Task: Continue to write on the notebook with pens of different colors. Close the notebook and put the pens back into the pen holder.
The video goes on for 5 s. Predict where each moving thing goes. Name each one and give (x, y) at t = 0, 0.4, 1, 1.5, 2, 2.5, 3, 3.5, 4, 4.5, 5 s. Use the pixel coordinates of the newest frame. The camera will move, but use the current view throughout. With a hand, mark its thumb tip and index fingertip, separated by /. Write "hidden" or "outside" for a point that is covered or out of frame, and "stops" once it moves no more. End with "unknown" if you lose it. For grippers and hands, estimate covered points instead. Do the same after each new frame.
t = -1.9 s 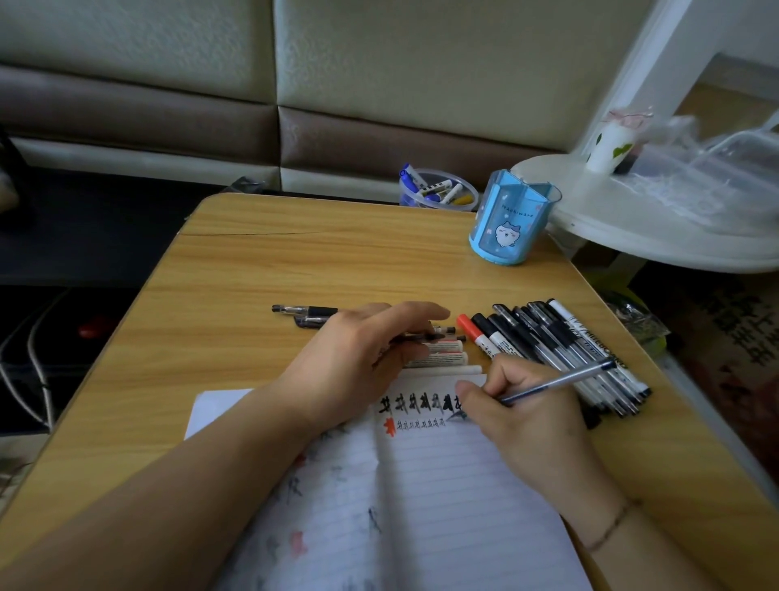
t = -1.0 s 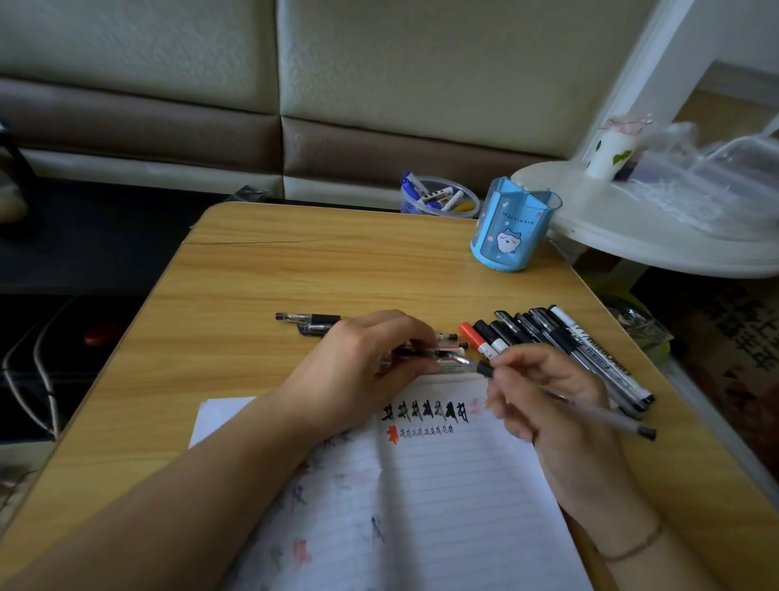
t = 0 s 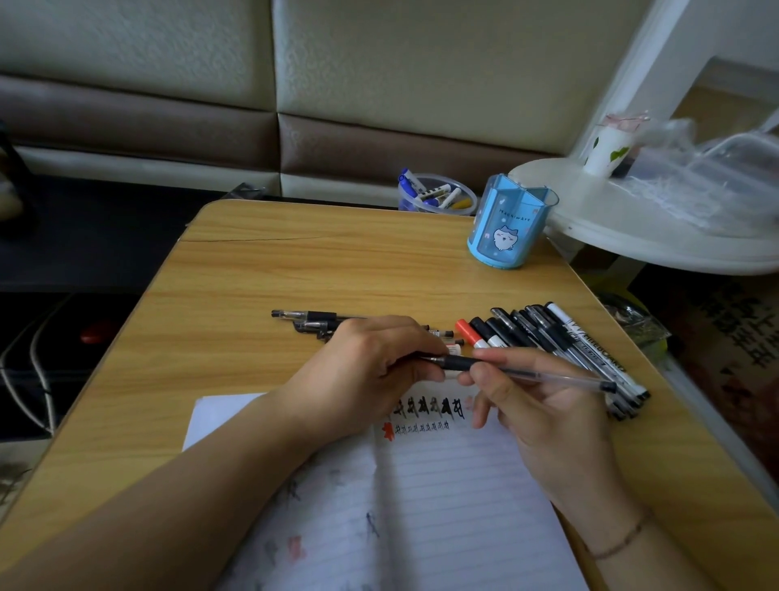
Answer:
black gel pen with clear barrel: (517, 373) (585, 323) hidden hidden hidden hidden hidden hidden hidden hidden hidden
blue and white notebook: (385, 496) (385, 496) (385, 496) (385, 496) (382, 510) (482, 482) (467, 496) (416, 341) (281, 203) (281, 215) (292, 214)
blue pen holder: (509, 223) (509, 223) (509, 223) (509, 223) (509, 223) (509, 223) (509, 223) (509, 223) (509, 223) (503, 228) (443, 306)
left hand: (439, 361)/(443, 345) (418, 323)/(409, 262) (408, 325)/(418, 306) (301, 349)/(256, 371) (299, 376)/(244, 406) (396, 341)/(412, 389) (434, 542)/(383, 423) (355, 334)/(340, 267) (254, 224)/(243, 201) (326, 261)/(323, 239) (286, 213)/(294, 198)
right hand: (481, 375)/(470, 357) (619, 325)/(585, 297) (520, 353)/(532, 350) (478, 390)/(479, 382) (467, 421)/(465, 424) (538, 342)/(506, 361) (500, 433)/(501, 371) (466, 332)/(500, 274) (317, 238)/(314, 231) (503, 235)/(516, 221) (470, 362)/(494, 334)

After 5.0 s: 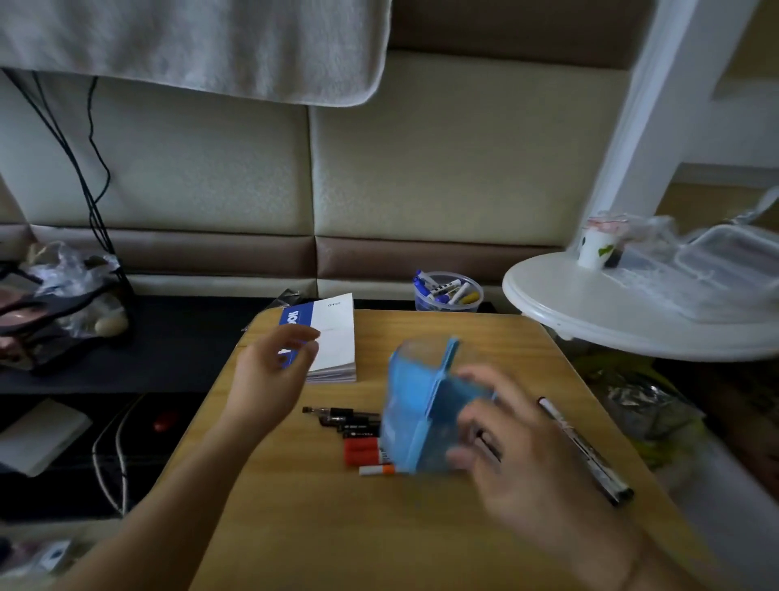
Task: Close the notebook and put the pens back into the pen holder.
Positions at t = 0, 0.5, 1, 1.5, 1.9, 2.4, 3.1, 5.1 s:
blue pen holder: (432, 408) (387, 510) stops
large bunch of black gel pens: (561, 452) (561, 452) (535, 431) (518, 426) (507, 423) (516, 410) (517, 369) (543, 529)
small bunch of black gel pens: (353, 422) (353, 422) (377, 419) (375, 419) (367, 426) (361, 425) (378, 398) (544, 541)
left hand: (312, 342)/(317, 331) (341, 401)/(351, 389) (342, 418)/(355, 403) (344, 421)/(359, 407) (342, 434)/(351, 420) (342, 433)/(348, 424) (345, 407)/(366, 382) (592, 554)/(591, 505)
right hand: (443, 462)/(455, 441) (461, 517)/(464, 436) (513, 457)/(542, 417) (530, 442)/(542, 438) (515, 441)/(533, 441) (531, 430)/(534, 433) (500, 391)/(511, 394) unknown

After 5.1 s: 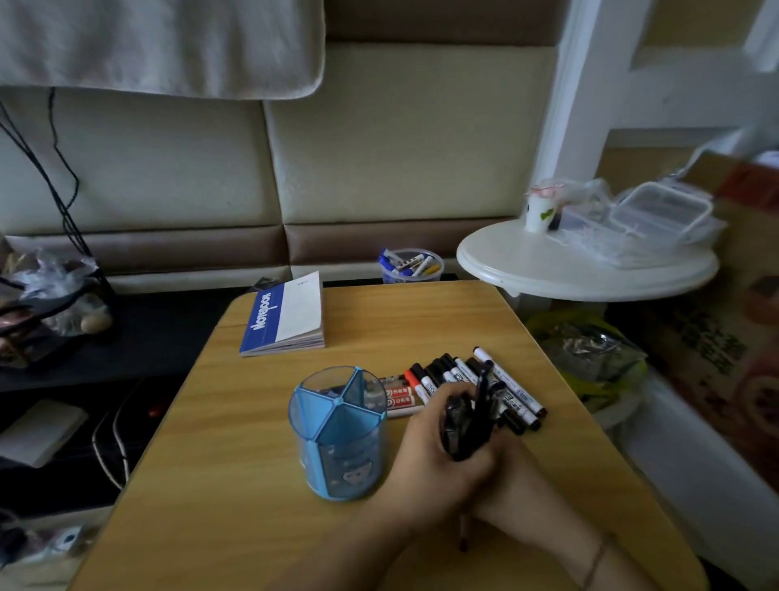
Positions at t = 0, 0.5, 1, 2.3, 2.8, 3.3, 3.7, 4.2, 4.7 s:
large bunch of black gel pens: (469, 433) (462, 439) (276, 221) (260, 326) (284, 319) (275, 321) (296, 269) (321, 307) (334, 316)
small bunch of black gel pens: (460, 433) (462, 439) (276, 221) (260, 326) (284, 319) (275, 321) (296, 269) (321, 307) (334, 316)
left hand: (495, 437)/(491, 400) (476, 447)/(481, 403) (336, 242)/(331, 231) (283, 317)/(282, 320) (315, 337)/(284, 305) (315, 340)/(310, 323) (347, 316)/(334, 316) (372, 354)/(359, 350) (317, 423)/(343, 361)

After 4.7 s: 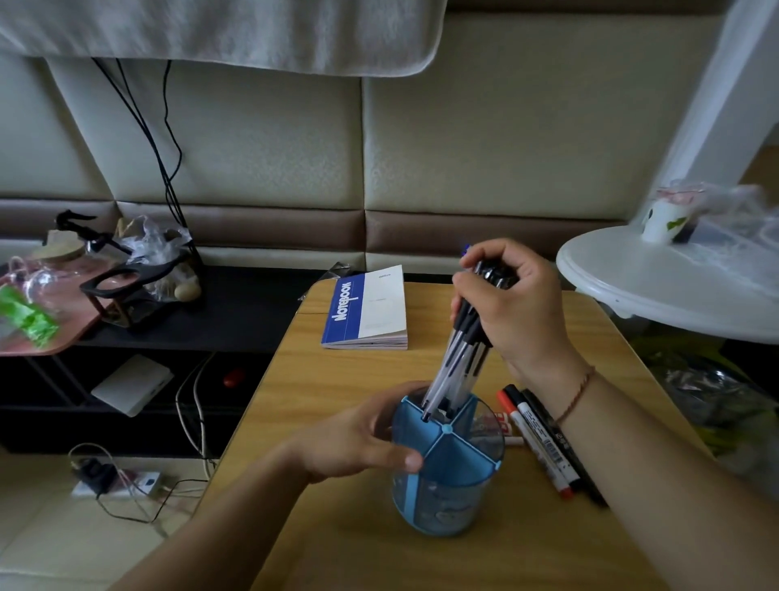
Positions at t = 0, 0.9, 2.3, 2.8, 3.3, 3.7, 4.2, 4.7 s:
large bunch of black gel pens: (466, 341) (450, 361) (409, 427) stops
small bunch of black gel pens: (466, 341) (450, 361) (409, 427) stops
bunch of black-capped white markers: (606, 438) (606, 438) (606, 438) (606, 438) (606, 438) (651, 416) (640, 434) (644, 409)
left hand: (425, 456)/(453, 384) (427, 411)/(447, 386) (397, 384)/(427, 365) unknown
right hand: (457, 277)/(460, 267) (407, 329)/(405, 324) (548, 385)/(548, 380) (601, 411)/(612, 408) (605, 414)/(610, 401) (617, 396)/(624, 403) (606, 420)/(638, 427) (609, 430)/(614, 424)

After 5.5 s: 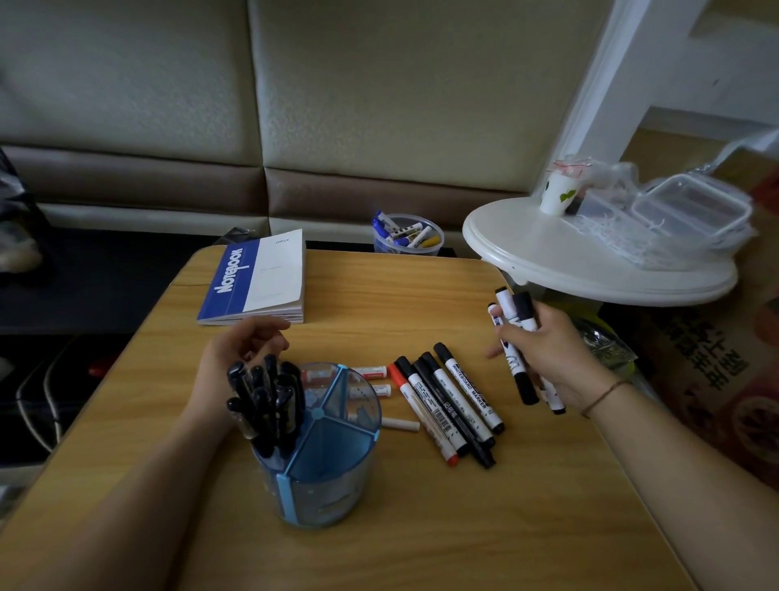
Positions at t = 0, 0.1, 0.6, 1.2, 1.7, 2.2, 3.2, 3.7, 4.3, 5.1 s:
bunch of black-capped white markers: (526, 347) (530, 339) (488, 356) (474, 385) (502, 317) (499, 338) (390, 333) (361, 349) (311, 370) (311, 370)
left hand: (280, 340)/(288, 329) (279, 340)/(286, 328) (278, 340)/(286, 328) (276, 343)/(284, 327) (277, 344)/(287, 330) (278, 344)/(286, 329) (288, 360)/(287, 331) (280, 346)/(289, 331) (278, 345)/(288, 331) (281, 338)/(296, 316)
right hand: (495, 324)/(489, 311) (506, 320)/(485, 308) (466, 368)/(491, 381) (451, 384)/(468, 387) (482, 310)/(492, 301) (477, 320)/(523, 267) (410, 271)/(436, 255) (358, 289)/(379, 269) (421, 269)/(405, 281) (413, 398)/(417, 345)

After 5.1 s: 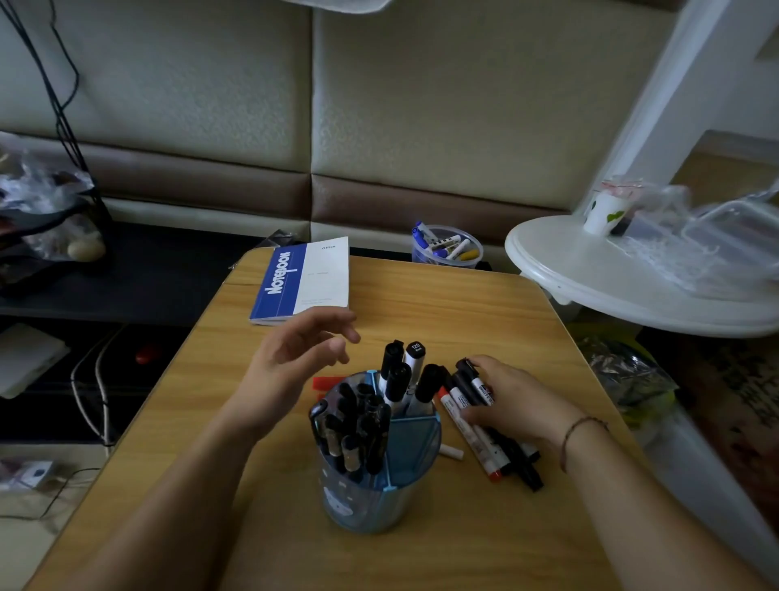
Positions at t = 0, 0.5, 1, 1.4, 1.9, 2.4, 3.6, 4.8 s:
bunch of black and white markers: (493, 420) (506, 385) (559, 375) (449, 396) (408, 371) stops
bunch of red-capped white markers: (329, 385) (329, 385) (329, 385) (329, 385) (329, 385) hidden (380, 284) (435, 306)
red-capped white marker: (469, 434) (469, 434) (469, 434) (469, 434) (469, 434) (464, 465) (391, 292) (439, 305)
left hand: (344, 344)/(354, 322) (345, 480)/(373, 351) (346, 489)/(381, 344) (359, 465)/(384, 329) (342, 350)/(362, 316) (353, 409)/(351, 381) (388, 318)/(381, 286) (334, 405)/(386, 332)
right hand: (458, 412)/(461, 358) (480, 392)/(491, 351) (573, 301)/(570, 322) (410, 359)/(443, 317) (457, 404)/(463, 364) (437, 431)/(442, 423) (362, 306)/(355, 300) (414, 307)/(424, 267)

